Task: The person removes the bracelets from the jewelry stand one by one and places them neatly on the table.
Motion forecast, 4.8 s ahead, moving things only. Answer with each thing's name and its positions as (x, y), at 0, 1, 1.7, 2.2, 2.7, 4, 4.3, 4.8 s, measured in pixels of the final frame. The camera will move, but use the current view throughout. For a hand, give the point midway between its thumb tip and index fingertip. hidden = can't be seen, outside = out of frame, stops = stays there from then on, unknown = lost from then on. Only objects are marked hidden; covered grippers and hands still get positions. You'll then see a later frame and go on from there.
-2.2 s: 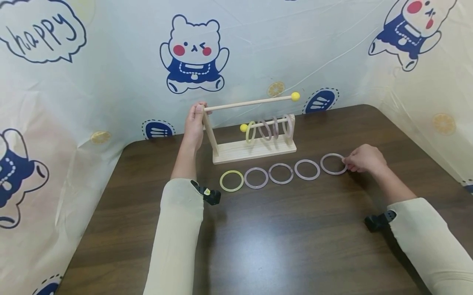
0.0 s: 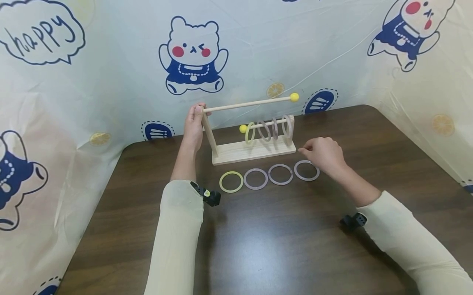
right hand: (295, 151) (261, 143) (240, 137) (239, 135) (243, 135) (245, 133) (245, 133) (247, 138)

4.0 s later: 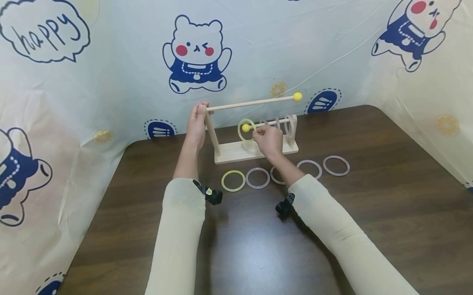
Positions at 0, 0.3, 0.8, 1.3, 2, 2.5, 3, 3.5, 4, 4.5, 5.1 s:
yellow-green bracelet: (247, 130) (246, 131) (246, 137) (241, 143) (234, 160) (231, 174) (230, 191) (232, 208) (233, 214) (234, 210) (233, 210)
right hand: (248, 132) (247, 132) (250, 138) (247, 143) (238, 155) (234, 165) (231, 181) (232, 196) (233, 203) stops

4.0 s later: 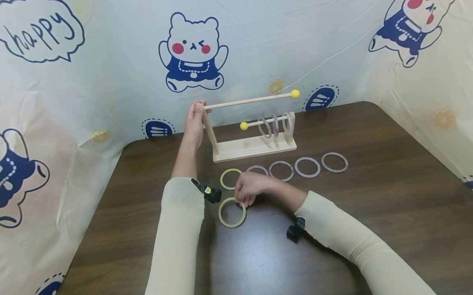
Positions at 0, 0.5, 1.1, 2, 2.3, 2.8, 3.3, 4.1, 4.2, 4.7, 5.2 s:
pale purple bracelet: (265, 128) (265, 128) (265, 128) (265, 128) (265, 128) (265, 128) (264, 129) (258, 129) (258, 129) (257, 133) (256, 133)
right hand: (232, 201) (233, 200) (234, 199) (232, 190) (233, 173) (242, 151) (254, 127) (260, 131) (259, 132) (255, 134) (255, 134)

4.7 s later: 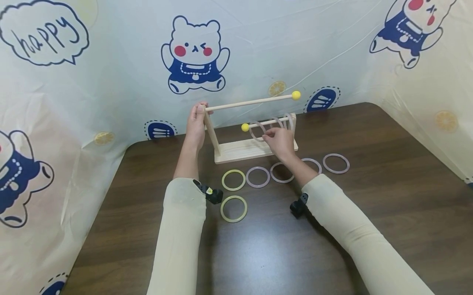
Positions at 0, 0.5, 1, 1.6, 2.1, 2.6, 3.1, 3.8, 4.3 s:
pale purple bracelet: (258, 134) (258, 134) (257, 134) (256, 132) (251, 130) (246, 131) (246, 133) (246, 138) (246, 141)
right hand: (257, 135) (256, 135) (256, 136) (255, 134) (249, 132) (246, 133) (246, 134) (248, 134) (249, 138)

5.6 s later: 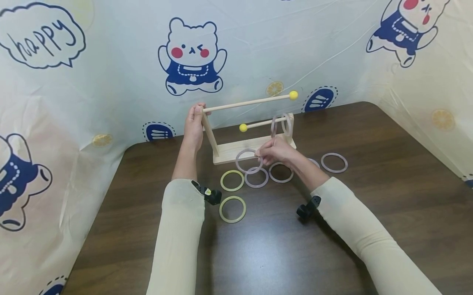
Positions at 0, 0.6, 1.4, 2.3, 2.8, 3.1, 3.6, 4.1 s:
pale purple bracelet: (249, 161) (253, 172) (259, 191) (262, 203) stops
right hand: (250, 155) (252, 164) (255, 180) (257, 192) (259, 194) (258, 194) (258, 193) (257, 184)

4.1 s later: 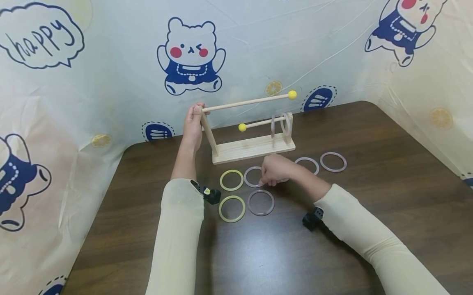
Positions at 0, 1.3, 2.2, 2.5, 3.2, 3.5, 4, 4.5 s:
pale purple bracelet: (273, 126) (273, 127) (269, 127) (269, 127) (266, 126) (264, 127) (261, 129) (258, 132)
right hand: (256, 184) (264, 129) (267, 129) (266, 130) (264, 129) (262, 130) (259, 131) (255, 132)

